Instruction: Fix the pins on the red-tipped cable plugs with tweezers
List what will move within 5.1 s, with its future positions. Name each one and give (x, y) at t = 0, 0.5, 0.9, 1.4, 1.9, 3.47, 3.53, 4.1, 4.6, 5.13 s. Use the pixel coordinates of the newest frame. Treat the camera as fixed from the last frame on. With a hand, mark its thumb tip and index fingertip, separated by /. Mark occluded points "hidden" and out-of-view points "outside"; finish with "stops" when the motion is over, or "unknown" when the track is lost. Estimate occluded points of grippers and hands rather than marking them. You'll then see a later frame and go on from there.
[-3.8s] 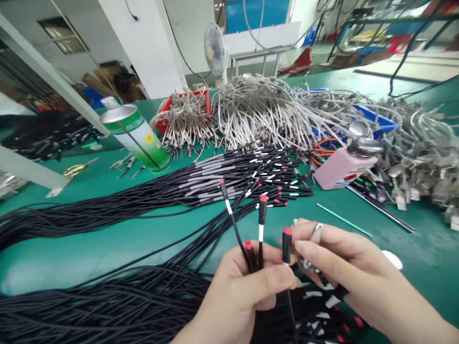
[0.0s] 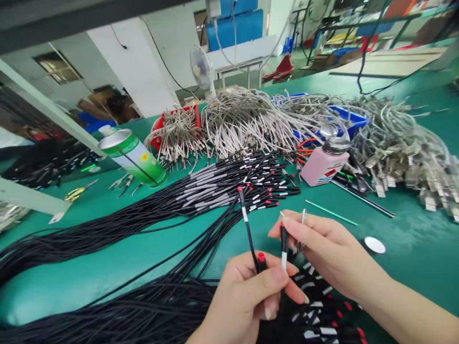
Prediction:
metal clipper-style tweezers: (302, 229) (293, 230) (305, 237) (297, 249) (298, 246) (295, 243) (294, 241) hidden hidden hidden
small bunch of red-tipped black cables: (265, 265) (263, 263) (253, 256) (251, 255) (253, 257) (251, 250) (251, 249) (257, 239) (258, 242) (260, 245)
left hand: (290, 265)/(294, 273) (286, 265)/(284, 257) (274, 257)/(273, 251) (271, 257)/(267, 254) (273, 258)/(271, 253) (275, 251)/(266, 242) (272, 247)/(267, 239) (265, 241)/(268, 230) unknown
right hand: (284, 220)/(273, 237) (286, 220)/(268, 226) (303, 242)/(295, 208) (296, 255)/(291, 226) (297, 250)/(296, 229) (293, 257)/(287, 226) (292, 250)/(286, 214) unknown

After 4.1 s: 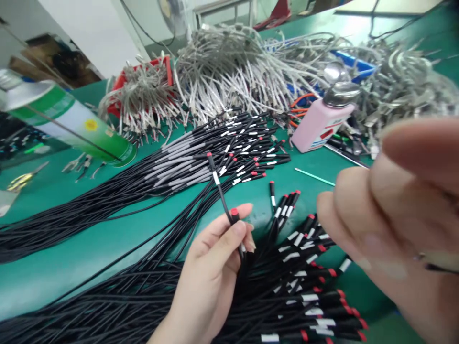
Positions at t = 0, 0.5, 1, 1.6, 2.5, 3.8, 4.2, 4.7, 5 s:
metal clipper-style tweezers: hidden hidden hidden (276, 190) (268, 199) hidden hidden hidden hidden
small bunch of red-tipped black cables: (234, 220) (235, 224) (236, 229) (234, 232) (226, 236) (219, 233) (215, 234) stops

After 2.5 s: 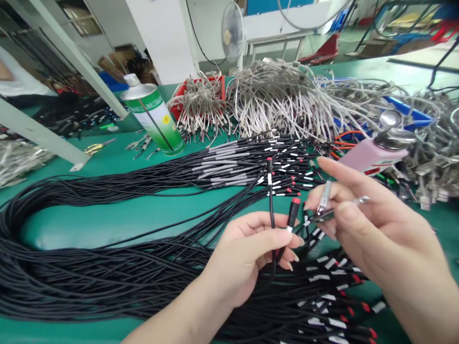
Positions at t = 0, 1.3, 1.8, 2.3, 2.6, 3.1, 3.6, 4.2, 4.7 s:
metal clipper-style tweezers: (328, 205) hidden hidden hidden hidden (337, 200) (323, 210) (313, 238) (338, 219)
small bunch of red-tipped black cables: (280, 227) (275, 223) (271, 223) (271, 224) (271, 226) (276, 209) (307, 216) (289, 226) (285, 232)
left hand: (298, 232)/(294, 226) (296, 230)/(293, 224) (295, 229)/(283, 224) (294, 232)/(283, 224) (298, 234)/(285, 230) (284, 214)/(296, 222) (316, 245)/(325, 276) (283, 217)/(283, 209) (296, 230)/(290, 222)

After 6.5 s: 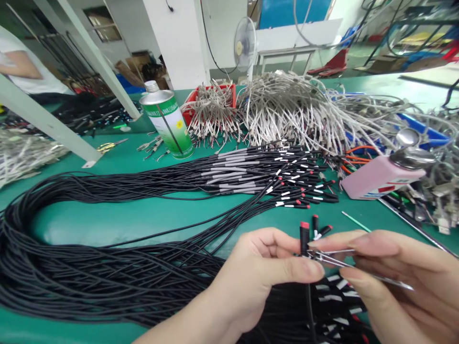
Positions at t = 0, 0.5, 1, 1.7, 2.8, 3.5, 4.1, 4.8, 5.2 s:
metal clipper-style tweezers: (348, 265) (353, 237) (367, 216) hidden (359, 211) (320, 236) (337, 239) (332, 263) (372, 252)
small bunch of red-tipped black cables: (306, 256) (311, 251) (337, 316) hidden hidden hidden hidden hidden hidden
larger bunch of red-tipped black cables: (278, 198) (278, 198) (278, 198) (268, 199) (305, 225) (253, 201) (245, 200) (259, 213) (276, 221)
left hand: (333, 277)/(306, 257) (330, 262)/(320, 254) (363, 337)/(370, 327) (272, 212)/(263, 201) (384, 250)/(345, 242) (296, 201)/(302, 203) (287, 199)/(295, 197) (313, 215)/(311, 209) (341, 240)/(314, 223)
right hand: (338, 270)/(356, 251) (353, 228)/(337, 214) (336, 224)/(326, 233) (292, 251)/(288, 258) (350, 207)/(320, 216) (310, 249)/(316, 280) (320, 243)/(320, 271) (312, 268)/(307, 292) unknown

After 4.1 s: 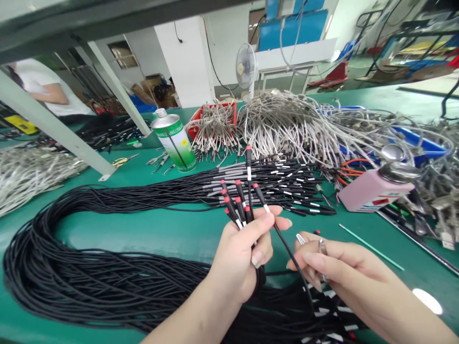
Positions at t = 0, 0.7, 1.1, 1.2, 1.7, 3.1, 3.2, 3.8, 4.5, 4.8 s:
metal clipper-style tweezers: (321, 250) (315, 273) (344, 262) (358, 257) (349, 260) (351, 262) (364, 255) (374, 233) (381, 241) (381, 238)
larger bunch of red-tipped black cables: (241, 212) (249, 225) (266, 232) (271, 233) (275, 235) (281, 238) (281, 238) (289, 243) (289, 243) (287, 239)
left hand: (273, 212)/(281, 211) (291, 228)/(293, 222) (313, 250)/(297, 235) (315, 252)/(300, 237) (321, 255)/(307, 243) (315, 251)/(317, 272) (313, 250)/(320, 270) (318, 256)/(322, 271) (317, 256)/(323, 273) (316, 259)/(322, 292)
right hand: (304, 254)/(306, 281) (297, 278)/(293, 300) unknown

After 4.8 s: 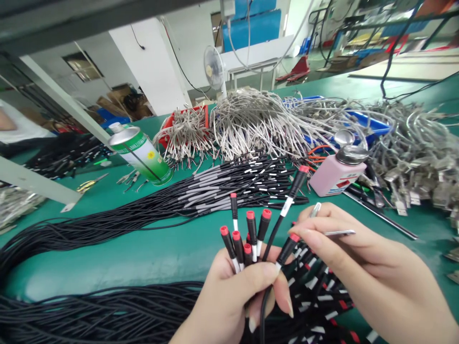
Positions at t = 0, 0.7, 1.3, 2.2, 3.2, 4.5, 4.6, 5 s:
metal clipper-style tweezers: (330, 231) (325, 232) (299, 254) (313, 249) (315, 263) (320, 225) (317, 226) (305, 229)
larger bunch of red-tipped black cables: (247, 250) (259, 259) (232, 240) (237, 243) (246, 247) (264, 256) (247, 243) (262, 255)
left hand: (280, 263)/(289, 297) (288, 260)/(295, 274) (259, 240)/(265, 242) (273, 254)/(270, 251) (282, 261)/(271, 263) (291, 266)/(286, 268) (275, 250)/(274, 260) (299, 275)/(287, 263)
right hand: (302, 238)/(297, 246) (299, 244)/(297, 263) (275, 267)/(292, 285) (306, 248)/(308, 210) (305, 260)/(322, 236) (298, 231)/(299, 240) unknown

